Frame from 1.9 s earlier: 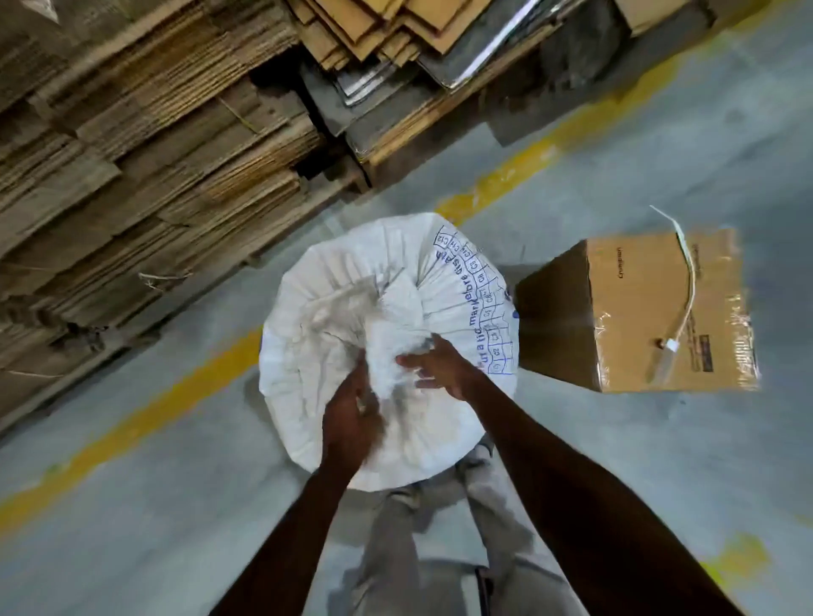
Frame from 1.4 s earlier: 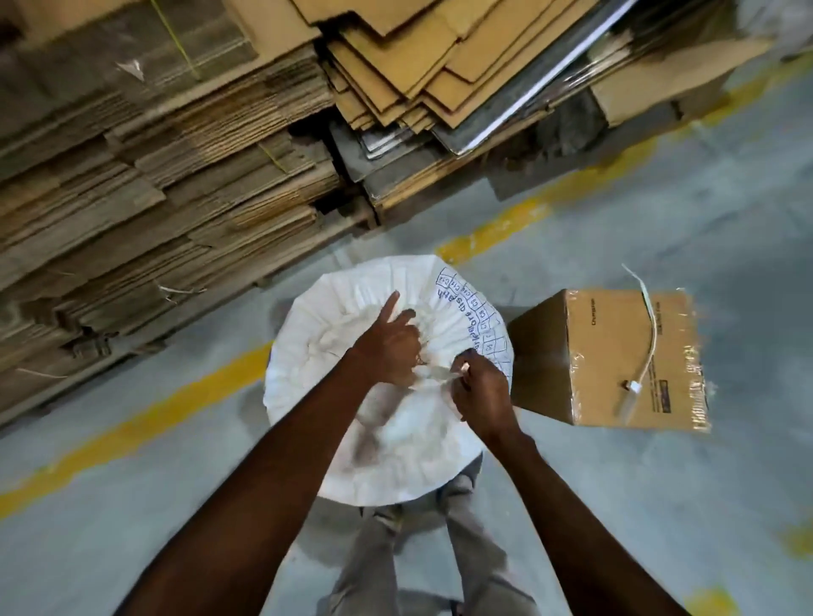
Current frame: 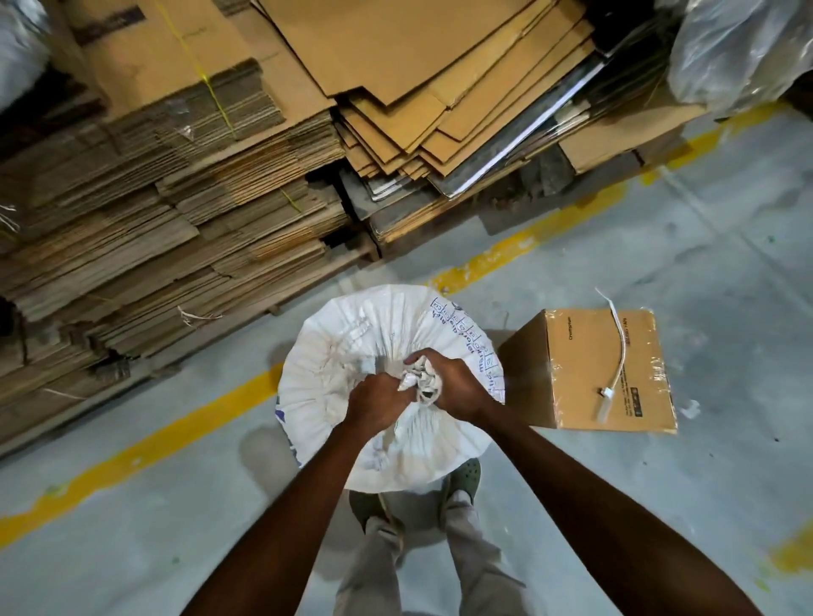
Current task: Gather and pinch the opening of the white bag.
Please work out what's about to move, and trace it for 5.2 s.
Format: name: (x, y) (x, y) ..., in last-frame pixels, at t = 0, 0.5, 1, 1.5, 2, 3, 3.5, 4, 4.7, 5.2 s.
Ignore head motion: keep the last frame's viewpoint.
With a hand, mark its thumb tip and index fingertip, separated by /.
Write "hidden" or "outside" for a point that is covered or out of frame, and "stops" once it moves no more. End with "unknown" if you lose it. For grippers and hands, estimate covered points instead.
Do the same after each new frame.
white woven sack: (391, 385) (390, 386) (390, 383) (383, 386) (368, 406) (374, 409) (326, 395) (345, 392) stops
left hand: (415, 385)/(400, 391) (386, 385)/(391, 379) (413, 384)/(413, 381) (365, 381)/(376, 374) (388, 423)/(389, 367) (360, 399)/(368, 354) (335, 369)/(331, 359) (344, 399)/(345, 373) (360, 379)/(381, 371) (315, 352)/(329, 346)
right hand: (420, 394)/(411, 361) (438, 406)/(441, 403) (412, 393)/(418, 375) (418, 398)/(421, 377) (407, 380)/(415, 370) (392, 385)/(405, 364) (353, 388)/(372, 369) (370, 384)/(382, 387) (356, 376)/(375, 357) (354, 391)/(369, 382)

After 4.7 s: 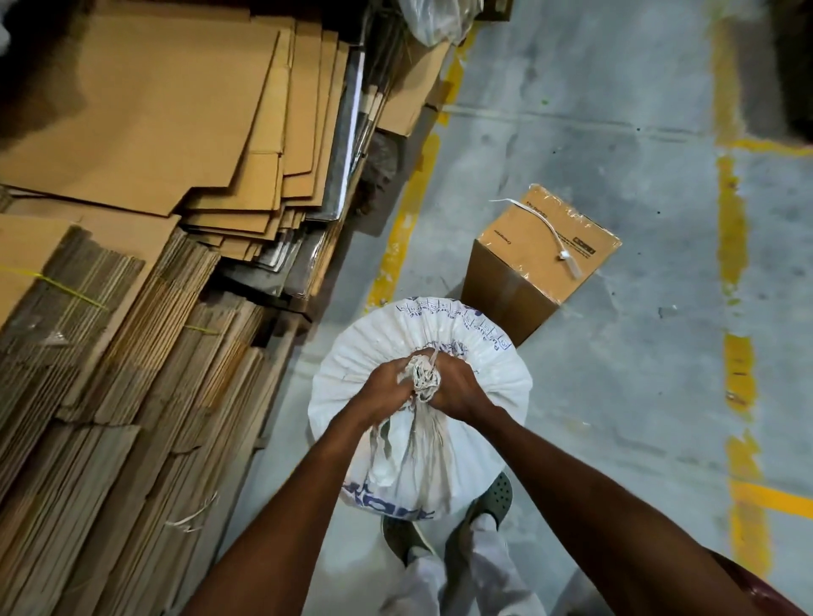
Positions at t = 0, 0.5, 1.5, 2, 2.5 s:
left hand: (419, 384)/(426, 367) (361, 403)/(368, 389) (394, 381)/(392, 384) unknown
right hand: (413, 387)/(411, 361) (420, 401)/(423, 386) (388, 405)/(393, 348) (415, 363)/(441, 353) (425, 411)/(451, 351)

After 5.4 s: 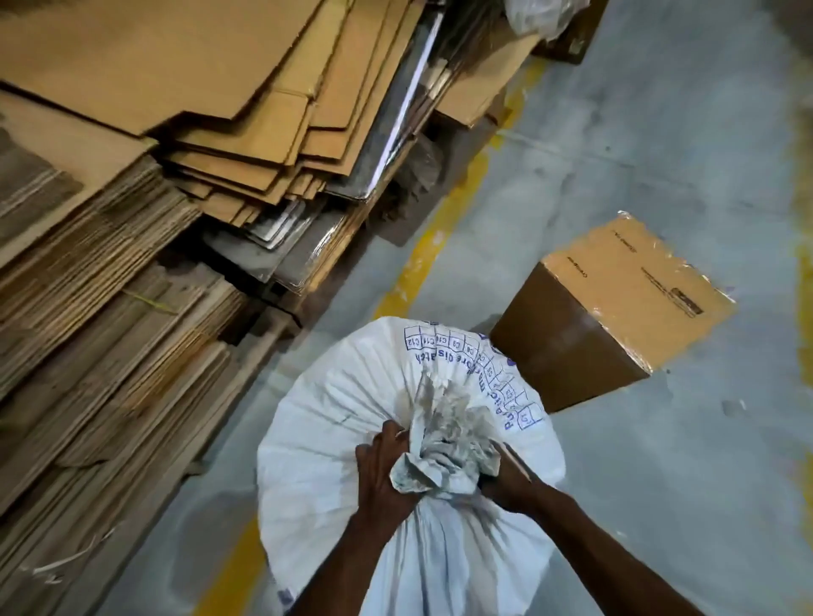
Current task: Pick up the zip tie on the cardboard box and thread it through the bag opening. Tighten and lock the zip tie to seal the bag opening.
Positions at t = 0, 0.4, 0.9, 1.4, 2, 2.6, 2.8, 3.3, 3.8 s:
white zip tie: hidden (382, 487) (420, 477) (457, 468) (457, 459) (459, 456) (459, 461) (457, 458) (454, 454)

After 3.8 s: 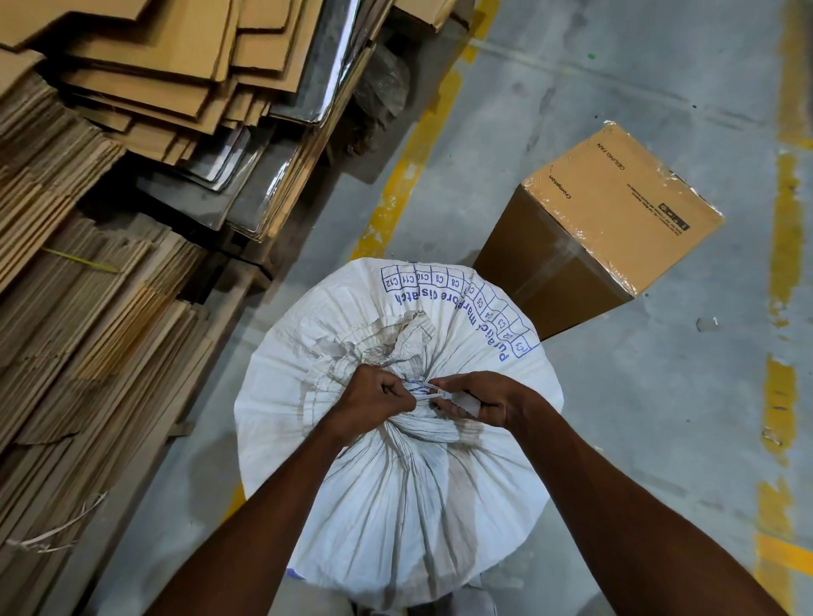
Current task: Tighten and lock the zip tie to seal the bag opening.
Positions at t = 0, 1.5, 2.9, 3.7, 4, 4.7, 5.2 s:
white zip tie: (434, 395) (439, 393) (424, 416) (424, 416) (421, 418) (425, 416) (424, 423)
left hand: (409, 408)/(408, 410) (445, 405)/(434, 395) (413, 421)/(418, 403) (419, 424)/(427, 412) (423, 423)/(428, 417) (411, 404)/(420, 399) (412, 420)/(415, 421)
right hand: (440, 389)/(426, 390) (457, 383)/(446, 395) (452, 423)/(449, 431) (442, 413)/(441, 425) (424, 404)/(434, 416) (435, 422)/(436, 420) (430, 426)/(431, 421)

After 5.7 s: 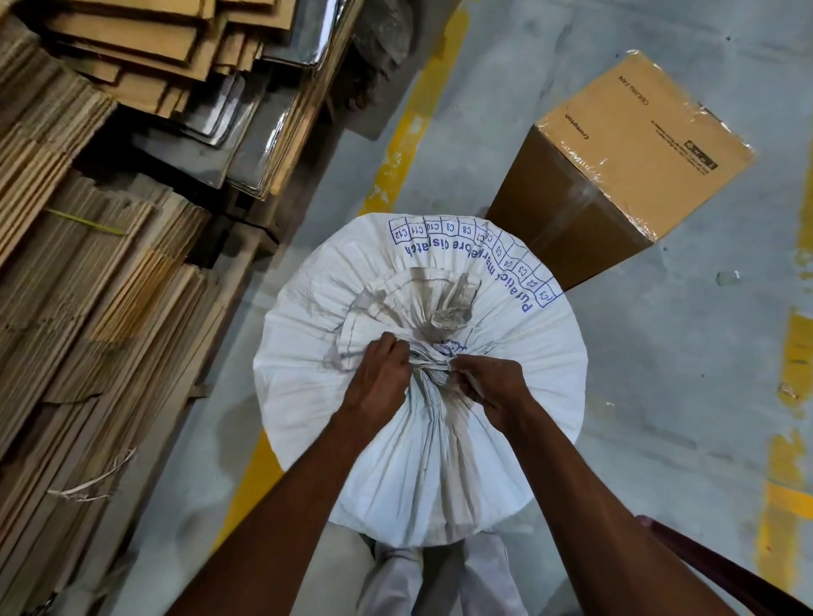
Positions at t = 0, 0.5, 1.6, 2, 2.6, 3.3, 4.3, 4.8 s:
white woven sack: (419, 378) (415, 377) (416, 378) (421, 382) (421, 390) (409, 389) outside hidden
white zip tie: (431, 365) (442, 379) (448, 360) (450, 377) (442, 403) (424, 401) outside hidden
left hand: (387, 379)/(401, 377) (415, 386)/(423, 353) (443, 362)/(413, 348) (442, 311)/(436, 323) (434, 320)/(426, 317) (389, 326)/(384, 332) unknown
right hand: (448, 368)/(451, 367) (446, 379)/(445, 376) (459, 359)/(453, 357) (481, 356)/(475, 349) (444, 322)/(436, 325) (425, 316)/(433, 320) unknown

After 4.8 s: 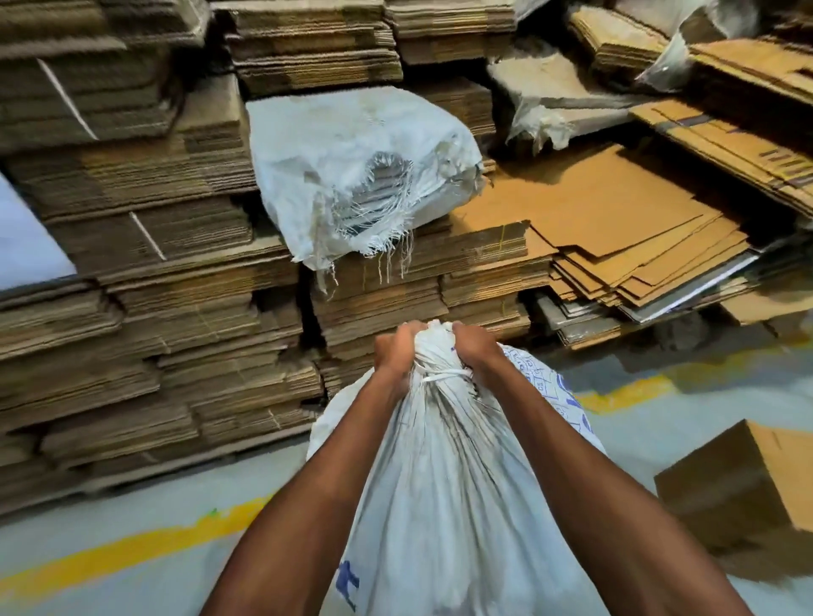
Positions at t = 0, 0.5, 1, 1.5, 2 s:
white woven sack: (451, 483) (174, 581) outside outside (39, 605)
white zip tie: (443, 376) (174, 453) outside outside (58, 581)
left hand: (432, 334)/(430, 338) (118, 422)/(121, 426) outside outside (41, 534)/(43, 555)
right hand: (455, 323)/(450, 351) (192, 391)/(200, 411) outside (17, 489)/(46, 519) (68, 533)/(85, 546)

